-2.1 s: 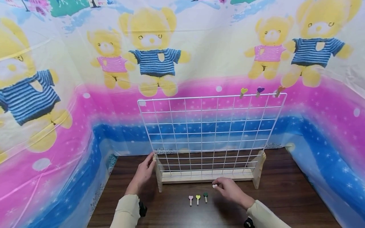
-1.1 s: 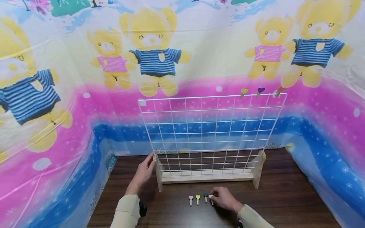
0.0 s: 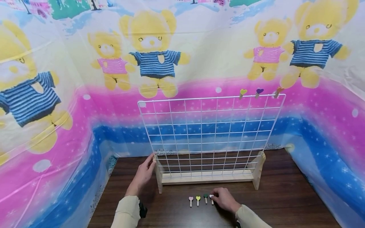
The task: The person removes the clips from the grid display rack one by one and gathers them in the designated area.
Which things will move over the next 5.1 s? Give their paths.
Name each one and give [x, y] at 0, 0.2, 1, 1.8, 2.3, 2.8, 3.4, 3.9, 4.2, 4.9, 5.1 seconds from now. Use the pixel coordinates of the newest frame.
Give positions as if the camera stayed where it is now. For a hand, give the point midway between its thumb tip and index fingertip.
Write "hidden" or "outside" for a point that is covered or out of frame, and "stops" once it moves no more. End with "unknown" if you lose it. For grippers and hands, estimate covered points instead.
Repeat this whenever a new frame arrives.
yellow heart clip: [242, 94] [242, 94] [242, 94] [242, 94] [242, 94] [242, 94] [242, 94] [242, 94] [242, 95] [241, 97] [238, 105]
right hand: [206, 192] [206, 192] [209, 182] [216, 153] [227, 125] [236, 97] [233, 93] [233, 94] [233, 94] [232, 97] [230, 104]

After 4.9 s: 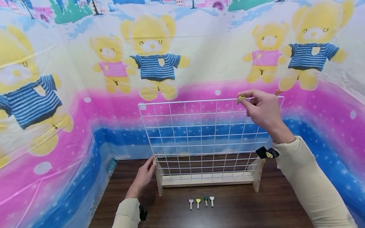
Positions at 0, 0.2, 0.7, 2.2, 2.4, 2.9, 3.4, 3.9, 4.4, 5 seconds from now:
yellow heart clip: [240, 99] [237, 107] [234, 130] [222, 195] [221, 198] [220, 201] stops
right hand: [231, 99] [229, 106] [225, 129] [215, 189] [214, 192] [213, 196] [214, 197] [214, 196] [215, 195] [220, 178]

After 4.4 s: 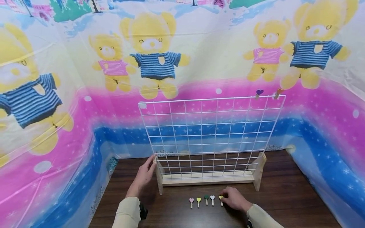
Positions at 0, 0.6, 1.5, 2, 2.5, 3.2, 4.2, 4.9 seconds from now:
purple heart clip: [259, 94] [259, 94] [259, 94] [259, 94] [259, 94] [258, 93] [256, 99] [247, 126]
right hand: [215, 194] [220, 177] [237, 135] [246, 110] [250, 92] [248, 91] [247, 98] [239, 127]

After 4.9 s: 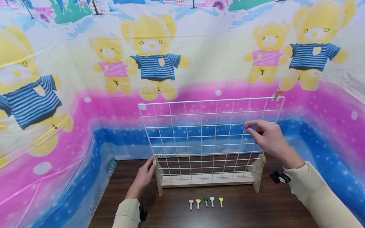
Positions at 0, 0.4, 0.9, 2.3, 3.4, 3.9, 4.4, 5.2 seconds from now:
purple heart clip: [247, 127] [243, 140] [238, 157] [233, 196] [230, 200] stops
right hand: [239, 128] [234, 139] [230, 155] [225, 190] [222, 194] [223, 194] [229, 180] [248, 141]

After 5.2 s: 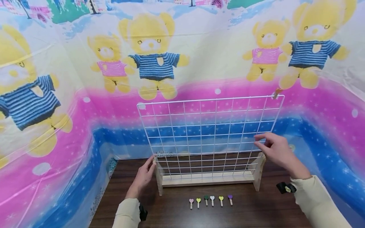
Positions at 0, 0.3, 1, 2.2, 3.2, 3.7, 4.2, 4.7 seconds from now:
orange heart clip: [277, 94] [277, 94] [277, 94] [278, 92] [259, 140] [247, 165] [243, 188] [240, 198]
right hand: [247, 140] [256, 125] [273, 94] [269, 92] [249, 137] [238, 161] [234, 182] [232, 192]

